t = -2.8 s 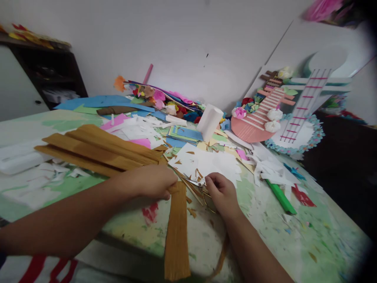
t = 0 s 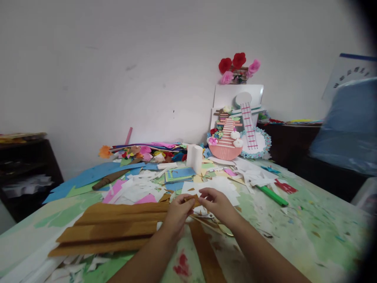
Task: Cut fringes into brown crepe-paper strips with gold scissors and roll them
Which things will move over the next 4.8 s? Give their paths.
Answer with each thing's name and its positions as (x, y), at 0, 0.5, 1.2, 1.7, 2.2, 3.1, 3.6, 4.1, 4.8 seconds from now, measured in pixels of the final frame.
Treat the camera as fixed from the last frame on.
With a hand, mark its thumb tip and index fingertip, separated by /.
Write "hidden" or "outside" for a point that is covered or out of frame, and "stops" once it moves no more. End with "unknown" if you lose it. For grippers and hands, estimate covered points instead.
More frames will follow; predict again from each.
gold scissors: (213, 222) (211, 214) (214, 211) (208, 204) (206, 207) (205, 204) (205, 206) (205, 207) (206, 212)
small brown crepe-paper piece: (194, 200) (188, 198) (179, 193) (183, 191) (189, 196) (190, 195) (190, 198) (188, 198) (192, 200)
left hand: (198, 198)/(194, 197) (193, 194)/(189, 195) (183, 188)/(179, 192) (186, 188)/(185, 190) (194, 195)/(193, 195) (197, 196)/(197, 202) (192, 195)/(194, 203) (192, 192)/(194, 197) (194, 198)/(193, 205)
right hand: (200, 196)/(199, 192) (207, 203)/(206, 207) (222, 218)/(223, 217) (202, 221)/(204, 207) (199, 223)/(200, 211) (197, 219)/(200, 217) (197, 220)/(202, 218) stops

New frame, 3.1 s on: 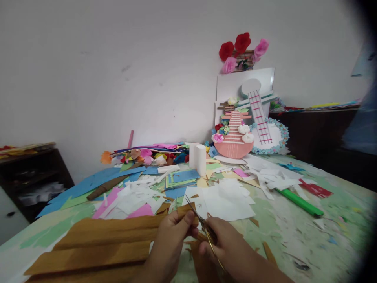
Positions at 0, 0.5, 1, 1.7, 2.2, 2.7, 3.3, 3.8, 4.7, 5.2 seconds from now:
gold scissors: (204, 228) (205, 231) (205, 233) (205, 242) (203, 243) (203, 242) (211, 238) (219, 232) (211, 234) (206, 240)
small brown crepe-paper piece: (187, 211) (188, 214) (185, 214) (190, 218) (188, 221) (185, 226) (194, 228) (200, 231) (185, 214) (191, 217)
left hand: (196, 212)/(197, 219) (190, 210)/(193, 220) (189, 207)/(192, 213) (192, 215)/(191, 225) (191, 218)/(194, 223) (187, 219)/(188, 223) (194, 227)/(198, 233) (204, 244)/(208, 249) (191, 213)/(191, 210) (195, 214)/(195, 214)
right hand: (197, 244)/(202, 237) (197, 245)/(205, 240) (197, 245)/(210, 244) (197, 249)/(207, 243) (197, 252)/(210, 246) (201, 243)/(210, 244) (203, 233)/(210, 237) (207, 232)/(213, 232) (205, 225)/(212, 228) (200, 236)/(208, 236)

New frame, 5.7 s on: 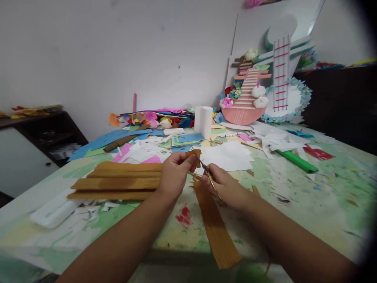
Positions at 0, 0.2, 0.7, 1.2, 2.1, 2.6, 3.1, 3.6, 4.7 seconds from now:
small brown crepe-paper piece: (194, 158) (194, 157) (191, 158) (191, 158) (194, 159) (192, 160) (191, 161) (189, 162) (186, 163)
left hand: (196, 156)/(193, 162) (198, 157)/(197, 161) (198, 159)/(202, 158) (200, 158)/(200, 161) (194, 156)/(197, 161) (192, 156)/(196, 160) (191, 156)/(195, 163) (189, 157)/(193, 161) (188, 160)/(188, 165)

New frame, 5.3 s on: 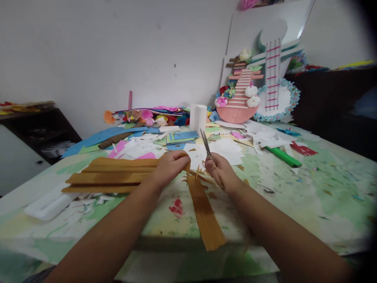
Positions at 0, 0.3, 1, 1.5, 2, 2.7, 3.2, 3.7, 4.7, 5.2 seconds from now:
gold scissors: (209, 156) (235, 146) (238, 153) (238, 150) (241, 159) (216, 162) (216, 166) stops
small brown crepe-paper piece: (186, 163) (172, 144) (176, 156) stops
long brown crepe-paper strip: (204, 211) (204, 211) (204, 211) (204, 211) (206, 217) (190, 213) (174, 211) (169, 205) (173, 203) (172, 201)
left hand: (187, 158)/(187, 165) (173, 148)/(176, 143) (174, 149)/(174, 144) (179, 154)/(179, 146) (204, 204)/(202, 192) (188, 233)/(195, 220) (174, 246)/(180, 227) (176, 240)/(181, 234) (170, 229)/(166, 209) (173, 232)/(168, 212)
right hand: (206, 159)/(210, 167) (240, 137)/(229, 153) (243, 141)/(237, 156) (245, 137)/(237, 154) (247, 145)/(238, 154) (214, 163)/(221, 165) (195, 226)/(181, 199) (178, 237)/(171, 238) (180, 225)/(174, 223) (177, 228)/(174, 232)

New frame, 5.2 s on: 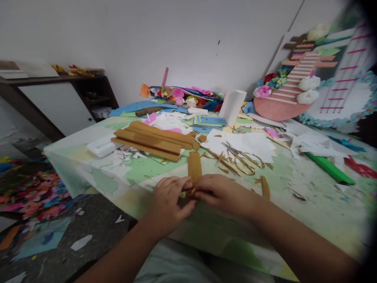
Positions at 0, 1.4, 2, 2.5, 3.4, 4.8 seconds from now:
long brown crepe-paper strip: (194, 173) (192, 171) (193, 174) (193, 173) (194, 173) (209, 147)
left hand: (191, 198)/(191, 180) (188, 200)/(192, 191) (191, 204)/(196, 190) (192, 205)/(197, 192) (190, 202)/(196, 193) (218, 139)/(214, 137)
right hand: (197, 195)/(193, 197) (195, 184)/(198, 180) (204, 190)/(198, 180) (203, 197)/(199, 195) (208, 205)/(203, 197) (245, 155)/(245, 154)

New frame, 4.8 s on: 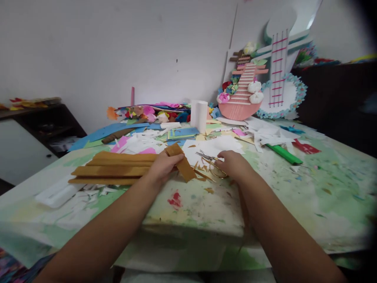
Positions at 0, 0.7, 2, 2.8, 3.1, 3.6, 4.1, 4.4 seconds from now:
gold scissors: (213, 162) (206, 153) (194, 166) (194, 165) (194, 163) (193, 163) (194, 163) (205, 153)
left hand: (186, 154)/(184, 151) (182, 151)/(182, 149) (185, 153)/(185, 148) (187, 155)/(187, 150) (186, 154)/(187, 149) (189, 156)/(189, 151) (189, 157)/(190, 153) (191, 157)/(192, 156)
right hand: (216, 161)/(217, 159) (207, 160)/(209, 160) (187, 172)/(192, 168) (190, 170)/(195, 172) (189, 170)/(195, 173) (188, 169)/(195, 172) (189, 168)/(197, 173) (200, 154)/(201, 165)

